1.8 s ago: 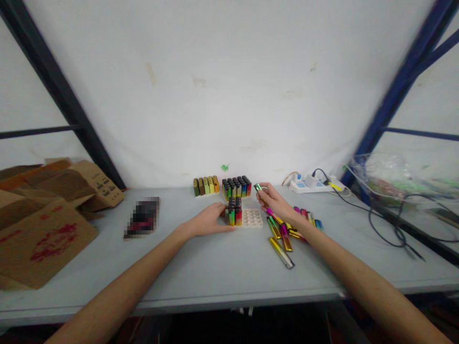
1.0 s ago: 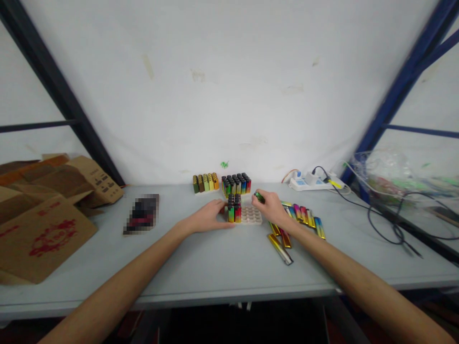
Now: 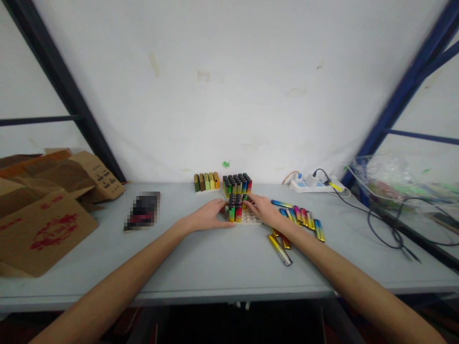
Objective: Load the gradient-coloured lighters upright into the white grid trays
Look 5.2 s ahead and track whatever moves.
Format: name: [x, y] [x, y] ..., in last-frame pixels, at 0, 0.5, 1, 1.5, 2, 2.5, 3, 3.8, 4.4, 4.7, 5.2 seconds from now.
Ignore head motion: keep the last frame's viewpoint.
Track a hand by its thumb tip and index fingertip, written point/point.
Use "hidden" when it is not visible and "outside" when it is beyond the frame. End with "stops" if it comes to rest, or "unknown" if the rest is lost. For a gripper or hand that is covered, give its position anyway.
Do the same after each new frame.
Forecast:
blue-gold gradient lighter: [281, 204] [278, 200] [275, 198] [268, 188] [264, 196] [254, 198] [245, 203] stops
green-gold gradient lighter: [273, 226] [273, 226] [273, 226] [273, 226] [273, 226] [273, 226] [273, 226] [273, 226] [272, 227] [268, 208] [258, 197]
right hand: [244, 203]/[245, 204] [267, 201]/[264, 200] [271, 199]/[272, 198] [261, 186]/[261, 189] [256, 195]/[262, 203] [249, 196]/[249, 196] [244, 203]/[245, 204] [251, 203]/[255, 207] [264, 226]/[272, 223] [262, 208]/[264, 206] [255, 196]/[256, 202]

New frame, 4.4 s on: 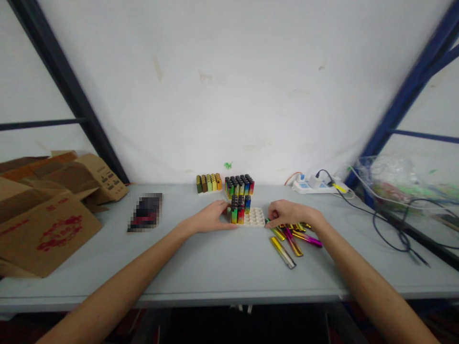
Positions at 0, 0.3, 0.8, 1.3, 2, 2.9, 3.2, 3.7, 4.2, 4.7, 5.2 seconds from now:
green-gold gradient lighter: [275, 229] [272, 210] [262, 199] [266, 196] [266, 195] [249, 206] stops
blue-gold gradient lighter: hidden hidden hidden hidden hidden hidden hidden [286, 219] [270, 191] [269, 195] [265, 199]
right hand: [267, 228]/[275, 224] [265, 210]/[267, 207] [258, 197]/[259, 203] [256, 193]/[266, 204] [256, 194]/[263, 200] [246, 207]/[254, 211] [252, 206]/[262, 210] [277, 215]/[284, 214] [261, 190]/[263, 194] [258, 190]/[267, 203] [255, 195]/[264, 206]

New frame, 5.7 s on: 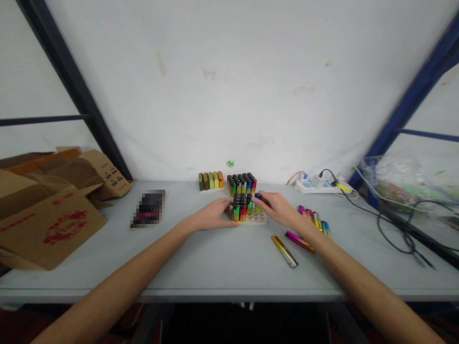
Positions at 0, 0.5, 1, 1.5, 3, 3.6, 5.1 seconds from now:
blue-gold gradient lighter: [260, 200] [251, 208] [250, 210] [250, 210] [250, 210] [250, 210] hidden
pink-gold gradient lighter: [271, 198] [271, 198] [273, 198] [269, 193] [273, 193] [259, 205] [250, 215]
right hand: [253, 201]/[258, 206] [248, 211]/[254, 211] [269, 193]/[269, 192] [268, 196]/[268, 199] [263, 190]/[272, 200] [253, 208]/[263, 212] [301, 217]/[307, 207]

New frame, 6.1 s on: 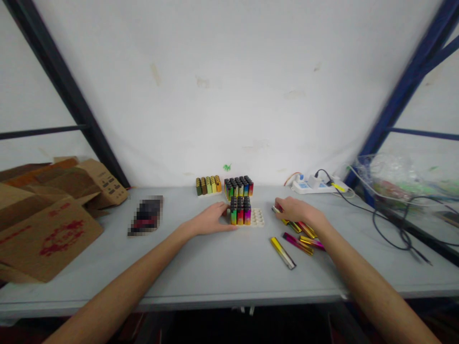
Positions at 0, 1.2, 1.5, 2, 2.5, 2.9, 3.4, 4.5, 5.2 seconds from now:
silver-gold gradient lighter: [280, 215] [267, 193] [269, 196] [266, 195] [256, 202] [253, 208] stops
right hand: [280, 215]/[279, 212] [262, 189]/[264, 198] [258, 192]/[272, 203] [257, 193]/[266, 202] [255, 196]/[260, 206] [253, 204]/[257, 209] [261, 201]/[261, 203] [262, 202]/[265, 206] [263, 198]/[270, 205]

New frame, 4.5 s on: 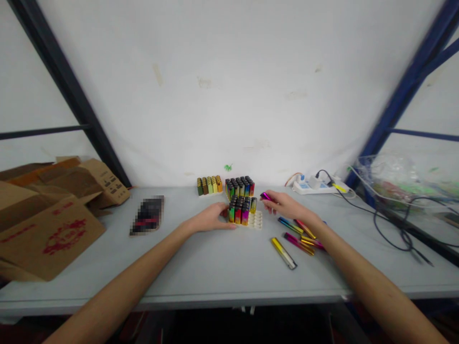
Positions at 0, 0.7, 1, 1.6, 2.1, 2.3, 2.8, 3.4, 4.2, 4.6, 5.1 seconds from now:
pink-gold gradient lighter: [268, 200] [271, 197] [269, 197] [256, 207] [254, 208] [254, 208] [253, 208] [253, 208] [253, 208] [253, 208] hidden
blue-gold gradient lighter: [290, 226] [290, 226] [290, 226] [290, 226] [290, 225] [290, 225] [290, 225] [273, 200] [274, 195] [266, 198] [256, 209]
right hand: [263, 202]/[266, 207] [264, 199]/[271, 205] [258, 195]/[265, 203] [255, 202]/[259, 207] [252, 206]/[254, 208] [252, 207]/[256, 210] [282, 226]/[287, 219] [267, 202]/[268, 203] [266, 194]/[275, 202] [259, 195]/[263, 201] [253, 208]/[259, 212]

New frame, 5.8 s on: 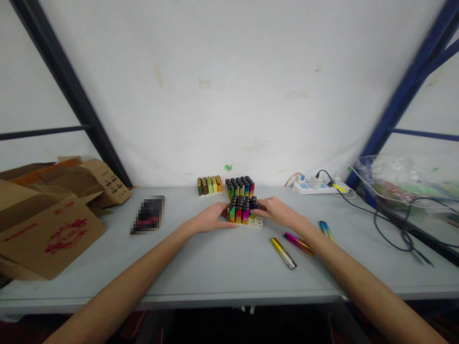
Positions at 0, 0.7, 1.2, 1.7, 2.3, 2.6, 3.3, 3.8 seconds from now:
pink-gold gradient lighter: [298, 243] [292, 237] [269, 205] [267, 195] [267, 200] [262, 197] [253, 214] [253, 213]
right hand: [251, 213]/[255, 213] [284, 237]/[288, 233] [265, 200]/[266, 200] [257, 195]/[259, 199] [258, 200]/[267, 208] [255, 197]/[259, 205] [248, 217]/[255, 220] [253, 222]/[262, 222]

